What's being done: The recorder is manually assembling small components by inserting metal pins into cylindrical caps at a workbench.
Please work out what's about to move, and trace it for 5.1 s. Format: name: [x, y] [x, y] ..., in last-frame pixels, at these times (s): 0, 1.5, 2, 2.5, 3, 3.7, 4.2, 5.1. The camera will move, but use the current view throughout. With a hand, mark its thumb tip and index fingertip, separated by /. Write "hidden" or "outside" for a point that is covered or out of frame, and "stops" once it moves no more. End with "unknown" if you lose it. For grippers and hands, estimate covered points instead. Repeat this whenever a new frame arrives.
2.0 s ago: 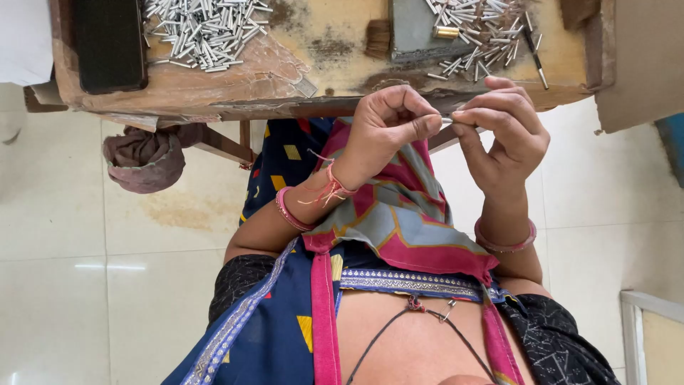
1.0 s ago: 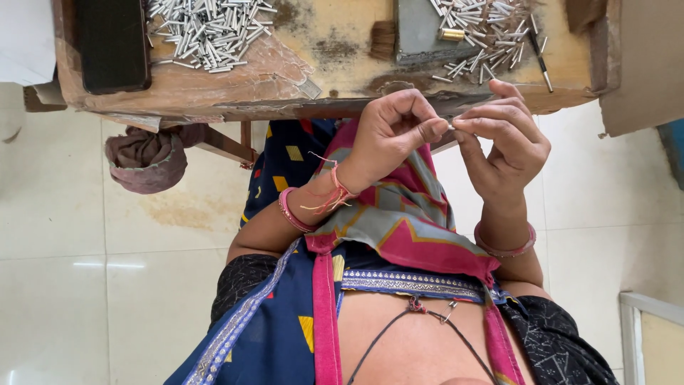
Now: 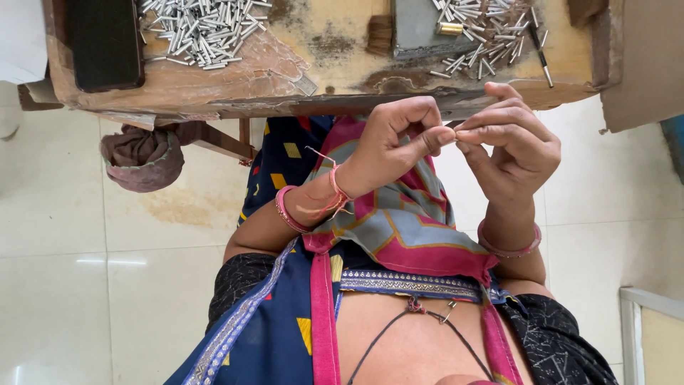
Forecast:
small tuft of brown bristles: hidden hidden hidden hidden hidden hidden [427, 114] [433, 128]
left hand: [451, 133]/[433, 142] outside [369, 32]/[374, 18] [384, 35]/[379, 21] [378, 25]/[368, 22] [376, 26]/[371, 24] [414, 126]/[429, 98] [415, 124]/[410, 118]
right hand: [454, 136]/[465, 133] [404, 44]/[400, 38] [400, 40]/[396, 30] [403, 31]/[406, 27] [410, 77]/[413, 71] [408, 88]/[409, 85] [437, 114]/[434, 107] [419, 153]/[413, 151]

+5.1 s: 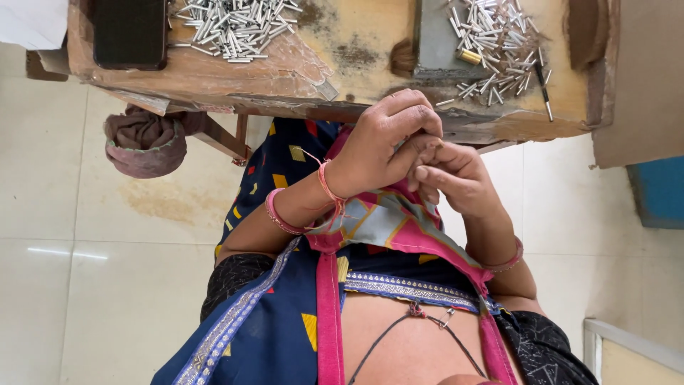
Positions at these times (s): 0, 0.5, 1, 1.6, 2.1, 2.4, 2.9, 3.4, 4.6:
small tuft of brown bristles: [445, 146] [450, 154] [460, 167] [464, 172] [461, 172] [461, 168] [457, 155] [449, 150] hidden
left hand: [431, 140]/[429, 134] [441, 146]/[435, 138] [457, 160]/[449, 152] [460, 164]/[452, 158] [455, 162]/[449, 156] [454, 159]/[448, 151] [450, 143]/[446, 139] [446, 147]/[439, 138] [436, 154]/[434, 147]
right hand: [425, 169]/[419, 167] [399, 171]/[395, 152] [399, 174]/[402, 142] [396, 179]/[403, 143] [405, 176]/[406, 149] [406, 174]/[410, 145] [435, 159]/[427, 142] [457, 152]/[443, 140] [414, 174]/[408, 163]

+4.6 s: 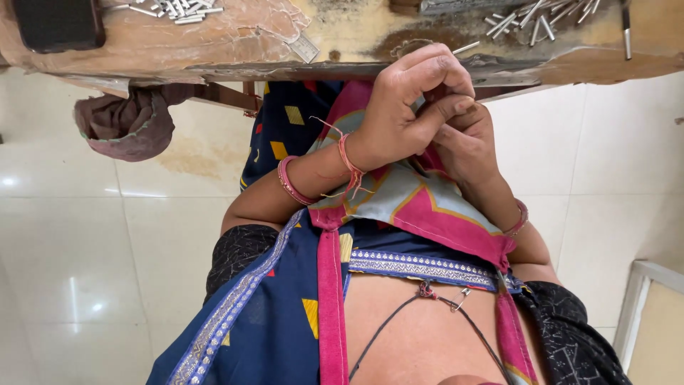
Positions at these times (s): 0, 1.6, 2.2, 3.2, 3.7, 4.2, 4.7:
small tuft of brown bristles: hidden hidden [450, 73] [456, 86] [456, 83] [464, 93] [459, 94]
right hand: [436, 122]/[429, 109] [468, 41]/[475, 45] [469, 69]/[458, 73] [466, 92]/[470, 84] [468, 82]/[468, 80] [470, 92]/[474, 83] [464, 99]/[460, 87]

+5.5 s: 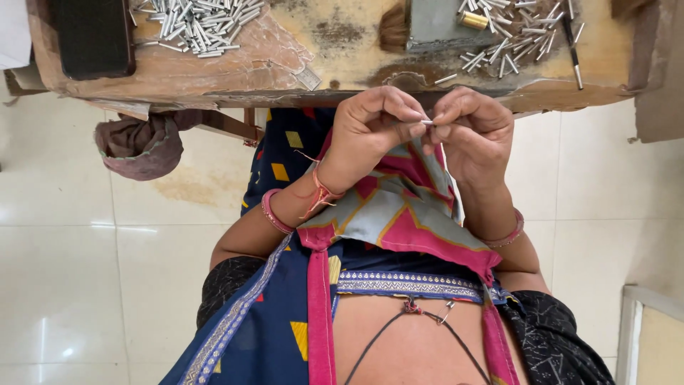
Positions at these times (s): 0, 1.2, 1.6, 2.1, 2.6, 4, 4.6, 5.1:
thin silver metal tube: [425, 122] [434, 125] [435, 123] [436, 113] hidden hidden hidden hidden
left hand: [420, 129]/[414, 122] [423, 123]/[416, 125] [429, 128]/[420, 124] [431, 116]/[420, 117] [455, 45]/[451, 59] outside outside/[291, 1] outside/[298, 9]
right hand: [449, 125]/[447, 118] [437, 126]/[451, 109] [434, 123]/[447, 115] [441, 117]/[451, 106] [333, 63]/[328, 36] outside [366, 41]/[363, 38] [372, 51]/[373, 48]

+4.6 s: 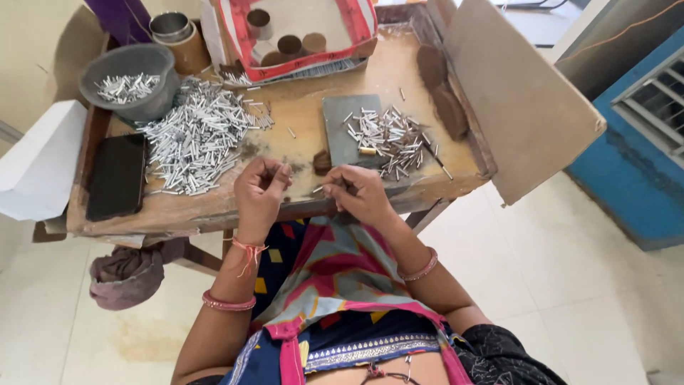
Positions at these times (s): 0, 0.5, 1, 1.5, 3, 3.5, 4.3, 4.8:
left hand: [287, 166]/[283, 172] [292, 170]/[287, 175] [295, 177]/[290, 183] [289, 185]/[285, 191] [325, 200]/[305, 173] [343, 156]/[342, 155] [328, 182]/[324, 170] [336, 175]/[323, 159]
right hand: [328, 186]/[327, 184] [333, 190]/[334, 188] [336, 193]/[336, 192] [370, 371]/[369, 370] [386, 150]/[381, 147] [356, 174]/[348, 172] [341, 182]/[336, 177] [349, 202]/[352, 199]

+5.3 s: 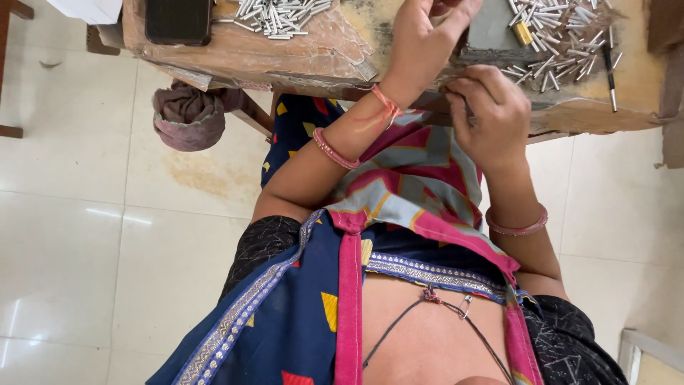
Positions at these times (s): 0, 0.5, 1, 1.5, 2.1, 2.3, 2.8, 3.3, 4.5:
small brass cylinder: [522, 34] [522, 34] [522, 34] [505, 29] [488, 23] [492, 26] [487, 23] stops
left hand: [470, 1]/[462, 12] [475, 87]/[487, 71] [485, 75]/[479, 78] [517, 23]/[539, 3] [490, 32]/[480, 19] [490, 37]/[482, 24] [485, 32]/[482, 16] [486, 35]/[481, 20] outside
right hand: [453, 95]/[458, 88] [489, 83]/[484, 80] [486, 80]/[495, 71] [538, 64]/[533, 67] [521, 11]/[517, 16] [518, 9]/[513, 13] [501, 29]/outside [513, 22]/[510, 1] [501, 56]/[503, 56]

